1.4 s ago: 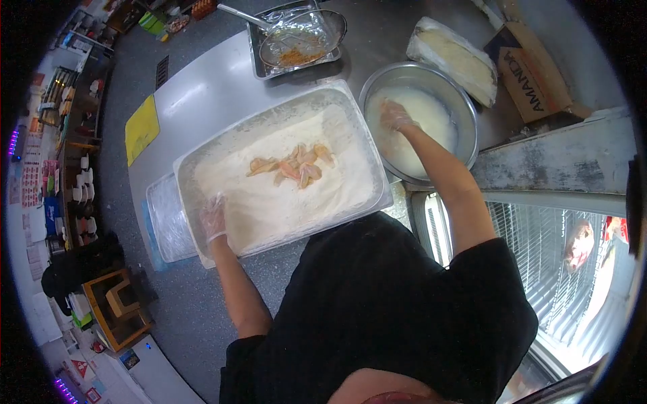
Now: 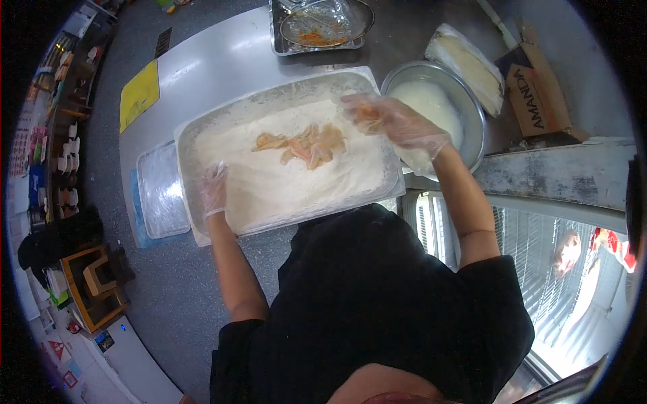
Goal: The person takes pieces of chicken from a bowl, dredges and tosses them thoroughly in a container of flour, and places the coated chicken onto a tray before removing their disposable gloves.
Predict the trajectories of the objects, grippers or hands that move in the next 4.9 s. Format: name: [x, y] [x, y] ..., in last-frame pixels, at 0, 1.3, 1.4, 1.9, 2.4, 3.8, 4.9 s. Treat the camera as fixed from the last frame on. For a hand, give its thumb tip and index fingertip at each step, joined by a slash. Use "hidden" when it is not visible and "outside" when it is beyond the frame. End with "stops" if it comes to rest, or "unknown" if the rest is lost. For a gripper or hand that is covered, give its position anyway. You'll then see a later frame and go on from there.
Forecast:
raw chicken piece: [366, 115] [333, 139] stops
raw chicken wing: hidden hidden hidden [408, 132] [420, 116] [271, 175] [271, 175]
right hand: [359, 120]/[345, 102] [396, 129]/[388, 126] [397, 132]/[390, 130] [415, 117]/[406, 118] [425, 115]/[418, 104] [410, 156]/[406, 147] [400, 146]/[397, 137]

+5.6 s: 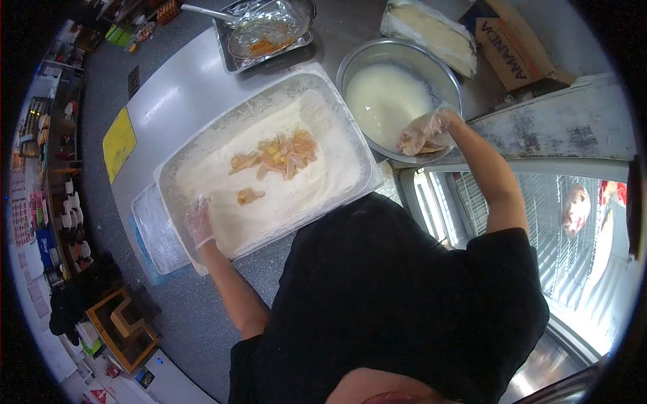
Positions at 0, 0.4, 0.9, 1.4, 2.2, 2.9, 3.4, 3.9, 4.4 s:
pile of chicken pieces: [280, 155] [280, 155] [280, 155] [280, 155] [280, 155] [282, 168] [264, 164] [270, 149] [267, 155]
raw chicken piece: [410, 142] [407, 128] [287, 145] [293, 150] [299, 154] hidden hidden hidden hidden
left hand: [206, 201]/[205, 194] [206, 208]/[204, 197] [202, 195]/[201, 187] [294, 183]/[284, 178] [225, 161]/[216, 158] [246, 181]/[252, 175] [206, 167]/[226, 153] [258, 162]/[249, 154] [249, 160]/[239, 153]
right hand: [422, 148]/[413, 135] [416, 138]/[401, 125] [300, 139]/[285, 104] [298, 100]/[283, 97] [290, 116]/[298, 96] [279, 151]/[289, 159] [272, 136]/[260, 150] [255, 153]/[263, 141] [254, 148]/[271, 143]

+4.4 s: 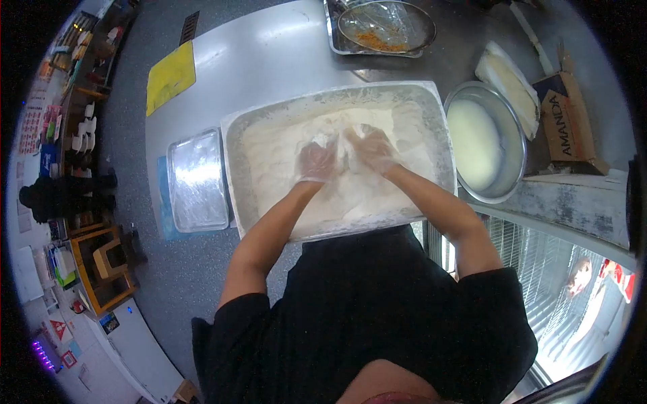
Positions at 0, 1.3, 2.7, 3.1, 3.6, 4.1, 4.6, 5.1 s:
pile of chicken pieces: [344, 144] [350, 159] [349, 174] [348, 162] [345, 139] [345, 148] [344, 162] [341, 158]
left hand: [338, 145]/[327, 133] [339, 146]/[333, 151] [339, 166]/[344, 153] [333, 150]/[329, 144] [320, 148]/[316, 120] [314, 128]/[331, 120] [327, 164]/[325, 156] [335, 144]/[322, 148]
right hand: [347, 135]/[360, 136] [349, 151]/[351, 152] [347, 161]/[335, 162] [356, 145]/[357, 149] [368, 144]/[363, 131] [366, 138]/[362, 125] [373, 166]/[368, 152] [343, 152]/[337, 153]

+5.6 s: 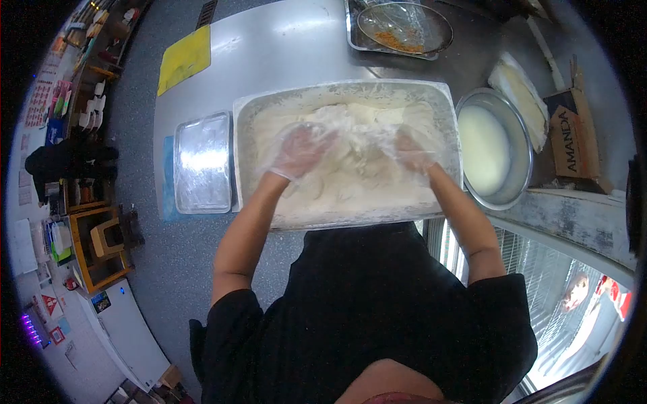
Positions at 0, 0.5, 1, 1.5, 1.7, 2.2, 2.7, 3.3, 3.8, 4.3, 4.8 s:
pile of chicken pieces: [354, 136] [352, 146] [357, 162] [351, 148] [349, 136] [353, 161] [353, 161] [358, 154] [358, 136] [354, 148] [356, 168]
left hand: [322, 137]/[332, 123] [322, 129]/[334, 115] [341, 154]/[338, 140] [344, 140]/[338, 134] [339, 142]/[331, 135] [316, 129]/[310, 118] [303, 155]/[299, 148] [343, 159]/[337, 154] [345, 140]/[338, 134] [335, 126]/[329, 115] [305, 146]/[297, 145]
right hand: [381, 134]/[372, 127] [367, 133]/[359, 120] [363, 157]/[355, 143] [354, 135]/[353, 136] [365, 123]/[361, 125] [375, 121]/[367, 114] [400, 146]/[389, 148] [366, 159]/[361, 157] [370, 138]/[366, 128] [367, 121]/[365, 113] [393, 156]/[391, 148]

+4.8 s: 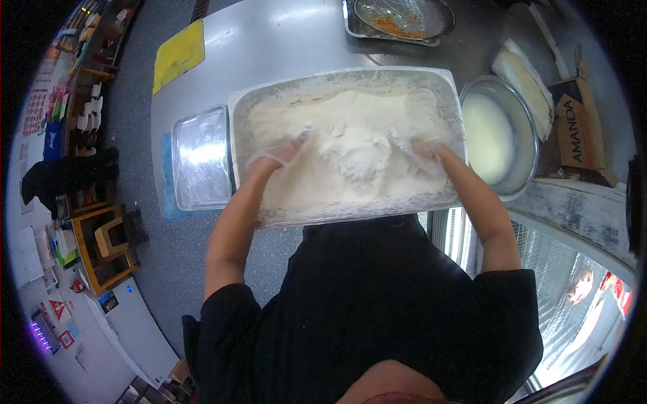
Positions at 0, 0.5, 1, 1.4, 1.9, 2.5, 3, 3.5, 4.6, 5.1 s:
pile of chicken pieces: [358, 159] [350, 138] [351, 125] [359, 154] [359, 154] [361, 149] [356, 130] [351, 139] hidden hidden
pair of flour-coated chicken pieces: hidden hidden hidden hidden hidden hidden hidden [380, 122] [376, 125] [358, 138]
left hand: [304, 138]/[297, 136] [355, 134]/[352, 126] [341, 109]/[333, 110] [314, 109]/[316, 99] [312, 139]/[317, 123] [353, 136]/[347, 124] [341, 126]/[334, 121] [322, 126]/[321, 113] [319, 128]/[319, 124] [304, 130]/[307, 134]
right hand: [396, 145]/[393, 137] [352, 141]/[348, 138] [363, 130]/[357, 116] [384, 108]/[377, 100] [402, 141]/[398, 127] [356, 136]/[347, 135] [370, 118]/[371, 116] [376, 127]/[372, 118] [377, 121]/[375, 116] [347, 145]/[345, 138]

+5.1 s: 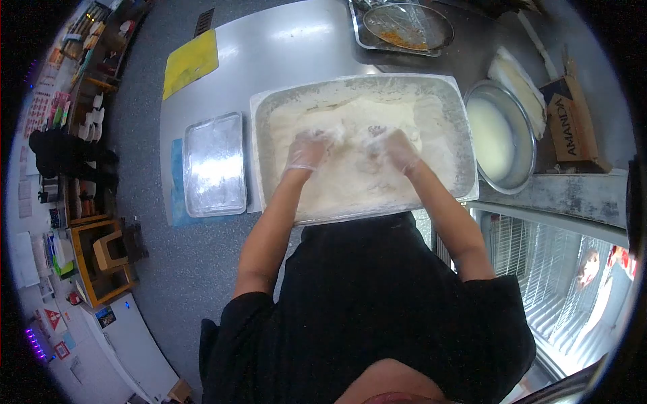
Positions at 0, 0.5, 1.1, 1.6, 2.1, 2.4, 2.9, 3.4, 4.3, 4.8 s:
pair of flour-coated chicken pieces: [377, 138] [362, 147] [367, 140] [380, 137] [386, 132] [325, 109] [204, 172] [215, 173] stops
left hand: [327, 131]/[328, 135] [313, 139]/[317, 142] [346, 138]/[343, 136] [370, 140]/[363, 133] [333, 150]/[327, 144] [328, 173]/[322, 167] [318, 175]/[318, 168] [311, 175]/[313, 167] [347, 148]/[338, 143] [339, 142]/[335, 140]
right hand: [368, 144]/[365, 139] [361, 153]/[359, 142] [362, 143]/[360, 128] [379, 129]/[371, 122] [381, 133]/[376, 119] [306, 118]/[305, 109] [195, 177]/[198, 168] [195, 150]/[191, 141] [376, 142]/[373, 133] [367, 138]/[362, 133]

